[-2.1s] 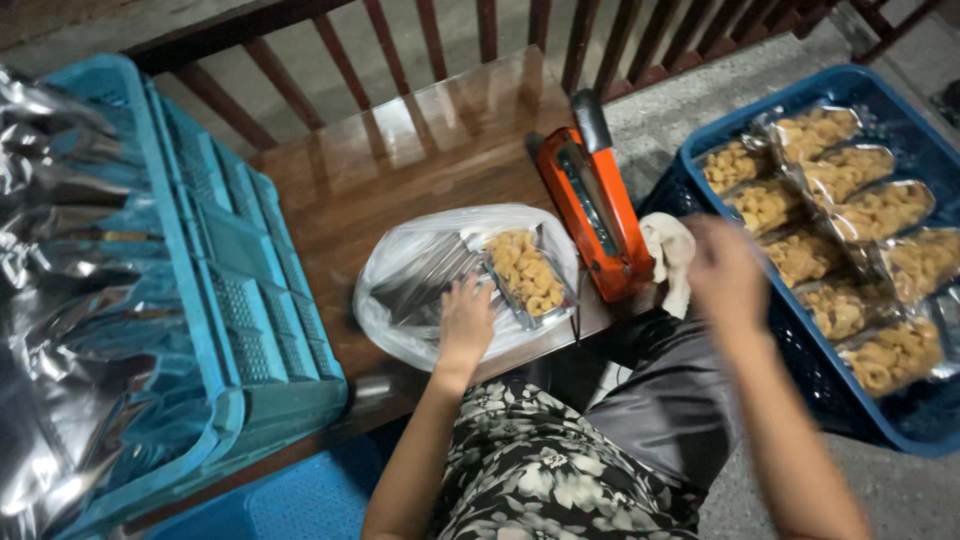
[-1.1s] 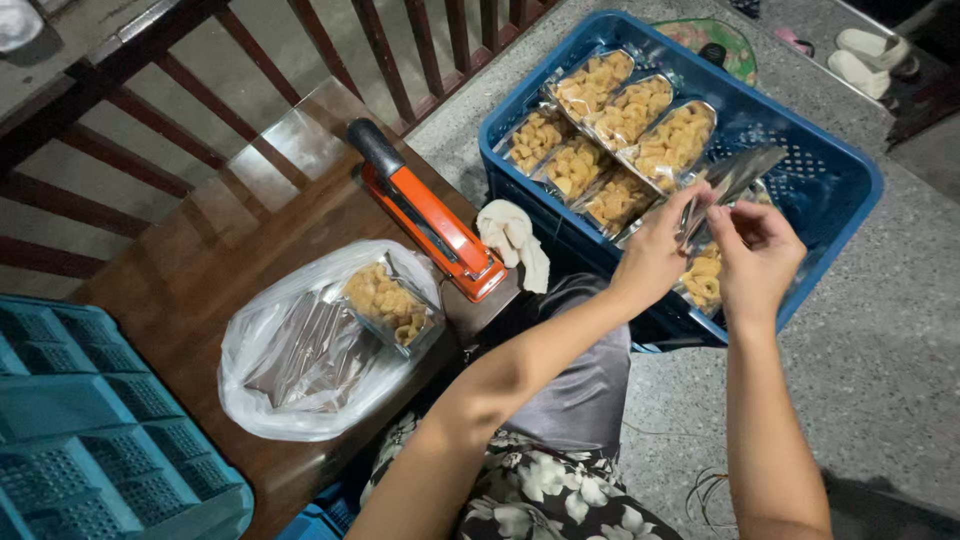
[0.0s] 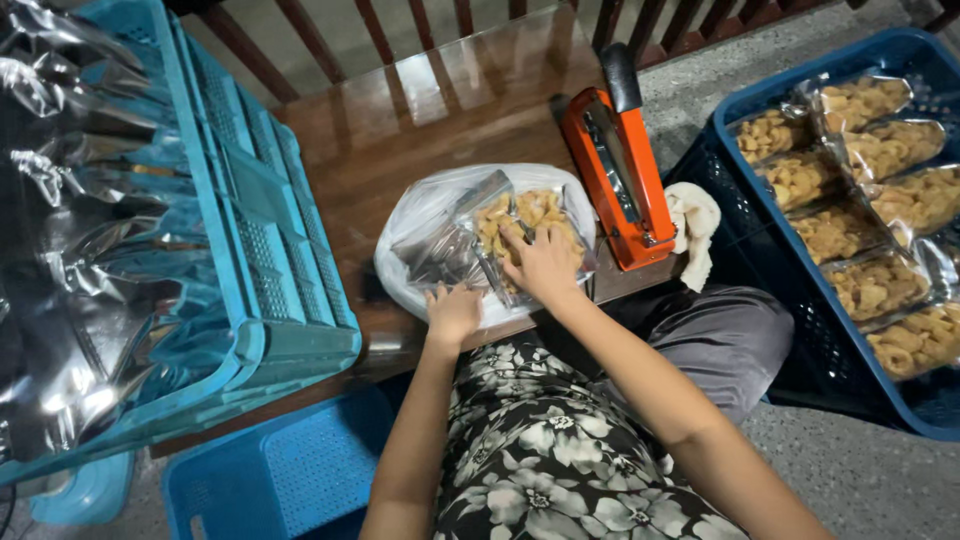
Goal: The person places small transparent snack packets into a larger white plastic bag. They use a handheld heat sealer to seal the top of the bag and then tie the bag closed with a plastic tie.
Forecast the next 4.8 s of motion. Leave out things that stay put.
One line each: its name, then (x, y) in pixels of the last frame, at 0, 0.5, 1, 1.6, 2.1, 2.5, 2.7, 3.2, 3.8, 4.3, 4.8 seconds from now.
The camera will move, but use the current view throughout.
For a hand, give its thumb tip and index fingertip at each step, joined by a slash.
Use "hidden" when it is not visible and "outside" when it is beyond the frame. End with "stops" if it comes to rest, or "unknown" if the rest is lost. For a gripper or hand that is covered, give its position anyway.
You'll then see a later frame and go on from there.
clear snack packet: (502, 240) (521, 237) stops
clear snack packet: (915, 201) (915, 201) (915, 201) (901, 230) (649, 264) (502, 279) (479, 252) (470, 250) (489, 246) stops
clear snack packet: (891, 150) (891, 150) (891, 150) (891, 150) (891, 150) (891, 150) (891, 150) (891, 150) (891, 150) (893, 169) (843, 187)
left hand: (479, 305)/(479, 295) (559, 253)/(561, 241) (816, 252)/(818, 251) (850, 242)/(843, 230) (590, 207)/(587, 208) (446, 263)/(440, 254) (458, 306)/(454, 297) (486, 286)/(479, 280) (793, 186)/(788, 193) (854, 193)/(829, 209) (766, 158)/(778, 137)
right hand: (503, 264)/(504, 229) (695, 251)/(691, 236) (914, 262)/(928, 250) (848, 281)/(875, 267) (661, 333)/(684, 252) (499, 310)/(506, 263) (459, 295)/(469, 249) (493, 279)/(505, 242) (856, 215)/(880, 202) (841, 213)/(855, 207) (821, 257)/(922, 185)

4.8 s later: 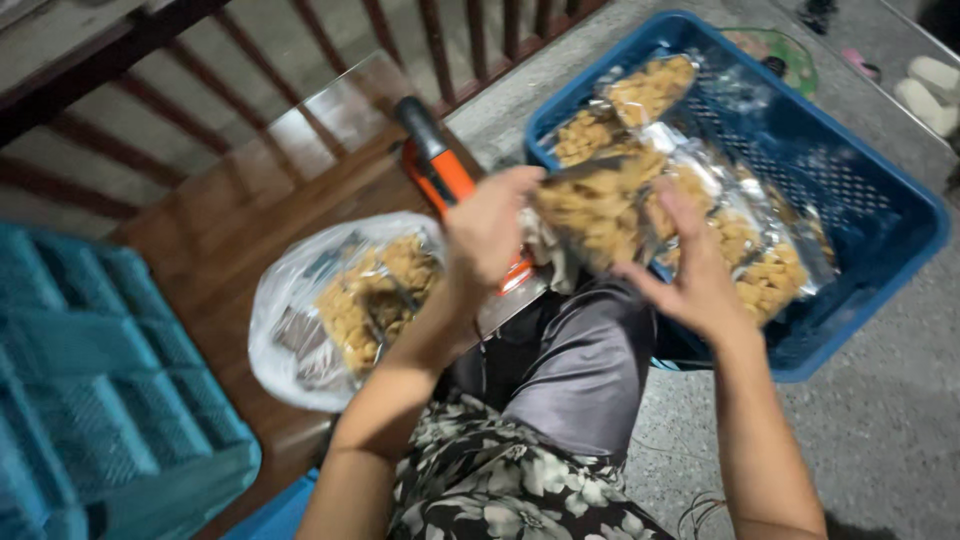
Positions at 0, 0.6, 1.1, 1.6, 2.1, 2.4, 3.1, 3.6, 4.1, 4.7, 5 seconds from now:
white plastic bag: (345, 310) (345, 310) (345, 310) (345, 310) (345, 310) (345, 310) (345, 310) (345, 310) (381, 287) (384, 296) (402, 293)
clear snack packet: (597, 213) (357, 351) (312, 327) (325, 326) stops
clear snack packet: (650, 90) (650, 90) (650, 90) (650, 90) (665, 89) (673, 91) (538, 205) (348, 344) (296, 356) (293, 352) (291, 350)
left hand: (522, 203)/(522, 184) (329, 349)/(319, 340) (327, 358)/(310, 345) (429, 270)/(430, 272) (648, 135)/(639, 152) (656, 127)/(640, 141) (471, 207)/(469, 196) (286, 320)/(265, 302) (301, 375)/(290, 375) (307, 389)/(295, 383) (271, 352)/(260, 345)
right hand: (618, 269)/(665, 191) (349, 379)/(333, 347) (322, 362)/(318, 319) (523, 257)/(526, 262) (661, 200)/(682, 170) (659, 204)/(671, 181) (549, 272)/(602, 192) (347, 359)/(336, 322) (274, 379)/(278, 349) (305, 372)/(304, 340) (313, 392)/(305, 343)

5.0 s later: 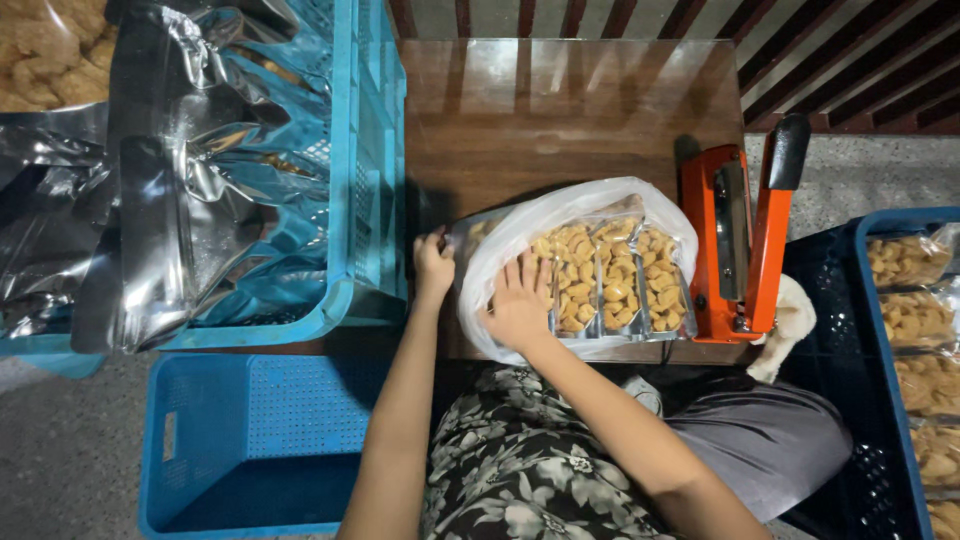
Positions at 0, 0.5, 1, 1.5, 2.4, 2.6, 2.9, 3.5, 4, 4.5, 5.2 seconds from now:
white plastic bag: (574, 270) (573, 266) (568, 263) (569, 254) (562, 261) (554, 263) (553, 265) (545, 257) (549, 257) (554, 260) (558, 268)
clear snack packet: (618, 276) (618, 276) (618, 276) (618, 276) (618, 276) (643, 282) (639, 272) stops
clear snack packet: (662, 279) (662, 279) (662, 279) (662, 279) (662, 279) (662, 279) (675, 280) (693, 280) (684, 282) (725, 282) (725, 295)
left hand: (447, 241)/(442, 228) (443, 279)/(443, 273) (460, 312)/(472, 322) (465, 304)/(471, 317) (602, 336)/(613, 283) (631, 345)/(641, 284) (667, 352)/(706, 321) (654, 329)/(687, 307) (634, 325)/(646, 319) (650, 306)/(653, 291) (600, 278)/(615, 262)
right hand: (481, 308)/(503, 263) (483, 296)/(499, 247) (480, 308)/(489, 245) (485, 301)/(492, 257) (678, 348)/(672, 342) (667, 345)/(659, 347) (646, 342)/(645, 331) (661, 328)/(657, 325) (665, 332)/(668, 328) (725, 310)/(706, 295) (739, 281)/(720, 272)

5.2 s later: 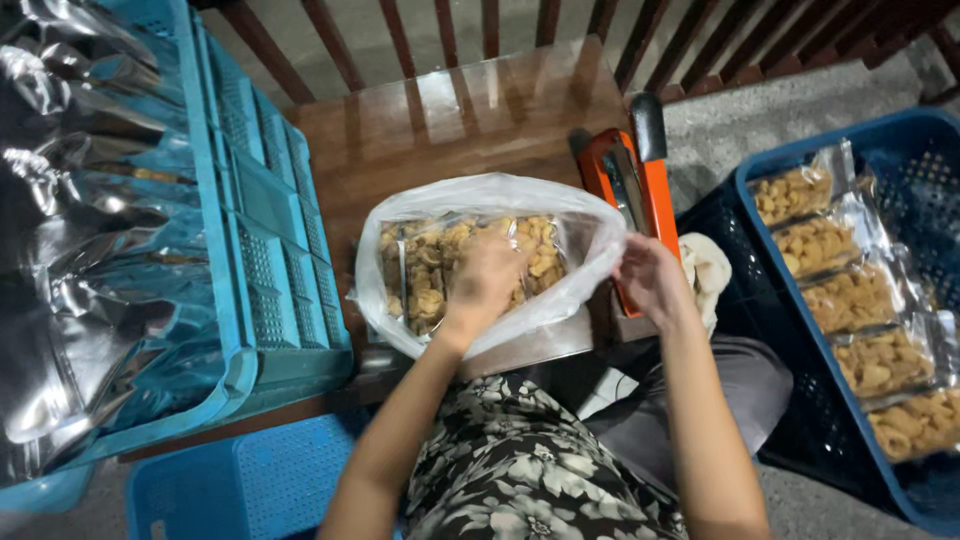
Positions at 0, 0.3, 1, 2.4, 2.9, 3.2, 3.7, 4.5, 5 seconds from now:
white plastic bag: (487, 267) (495, 274) (503, 266) (505, 265) (509, 268) (503, 259) (494, 273) (497, 281) (484, 285)
left hand: (511, 268)/(520, 249) (382, 240)/(375, 238) (397, 243)/(377, 229) (382, 309)/(391, 303) (383, 301)/(395, 290) (386, 247)/(376, 247) (354, 240)/(355, 260) (373, 280)/(382, 276) (372, 301)/(378, 294)
right hand: (635, 240)/(620, 235) (603, 214)/(593, 220) (603, 197)/(605, 184) (644, 269)/(637, 255) (632, 280)/(632, 257) (608, 214)/(624, 205) (618, 206)/(619, 216) (637, 233)/(604, 237) (609, 232)/(575, 240)

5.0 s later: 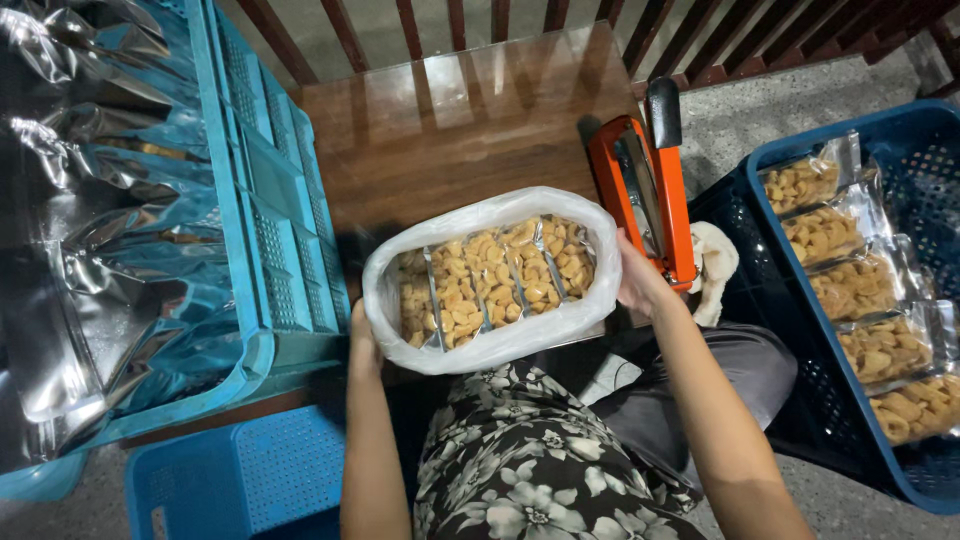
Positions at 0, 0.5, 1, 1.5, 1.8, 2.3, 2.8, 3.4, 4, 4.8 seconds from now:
white plastic bag: (492, 280) (512, 259) stops
clear snack packet: (915, 408) (915, 408) (901, 399) (942, 387) (909, 354) (509, 282) (465, 255) (463, 248) stops
clear snack packet: (885, 348) (885, 348) (885, 348) (885, 348) (885, 348) (885, 348) (885, 348) (904, 311) (891, 327) (650, 302)
left hand: (377, 298)/(382, 292) (500, 273)/(507, 256) (891, 382)/(893, 377) (947, 411)/(935, 355) (928, 341)/(934, 268) (469, 352)/(464, 354) (481, 257)/(462, 237) (627, 240)/(621, 212) (897, 346)/(912, 299) (564, 238)/(548, 228)
right hand: (619, 227)/(584, 235) (839, 274)/(816, 261) (929, 418)/(931, 353) outside (925, 427)/outside (528, 304)/(512, 256) (470, 310)/(479, 241) (906, 334)/(902, 291) (922, 356)/(932, 305) (671, 315)/(668, 252)

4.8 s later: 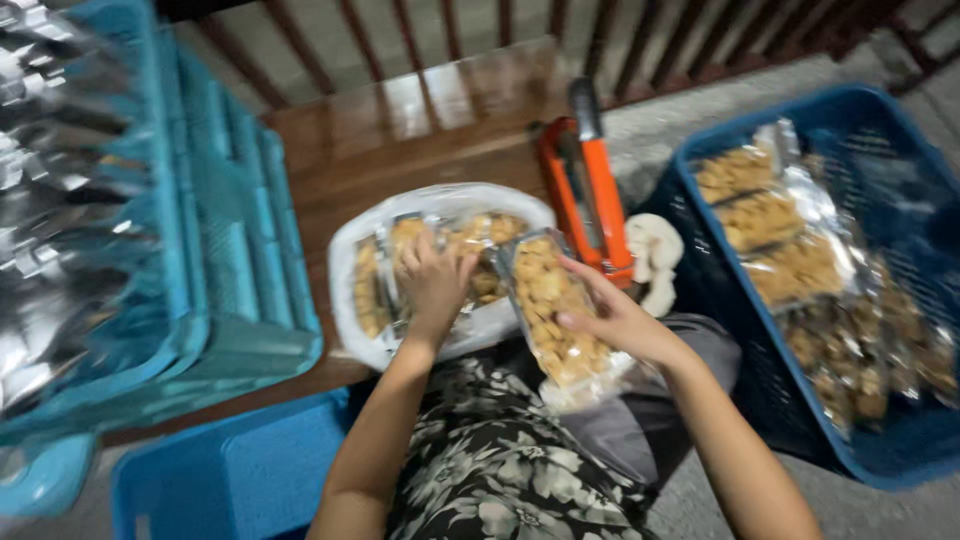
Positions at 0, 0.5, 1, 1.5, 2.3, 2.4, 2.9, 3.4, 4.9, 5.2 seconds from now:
clear snack packet: (557, 312) (428, 267) (436, 271) stops
clear snack packet: (794, 270) (794, 270) (794, 270) (789, 255) (815, 256) (795, 301) (537, 250) (470, 258) (498, 254) (498, 254)
clear snack packet: (759, 219) (759, 219) (759, 219) (759, 219) (759, 219) (759, 219) (759, 219) (759, 219) (792, 220) (789, 231)
left hand: (473, 258)/(456, 250) (410, 284)/(385, 261) (447, 268)/(433, 248) (647, 265)/(655, 254) (715, 300)/(713, 255) (742, 309)/(719, 230) (487, 234)/(476, 212) (446, 252)/(436, 231) (752, 265)/(749, 242) (756, 246)/(761, 228)
right hand: (561, 323)/(560, 262) (436, 300)/(415, 244) (467, 293)/(461, 241) (831, 289)/(800, 248) (811, 309)/(890, 241) (766, 337)/(856, 269) (553, 290)/(571, 229) (477, 301)/(481, 237) (796, 261)/(849, 200) (798, 238)/(862, 176)

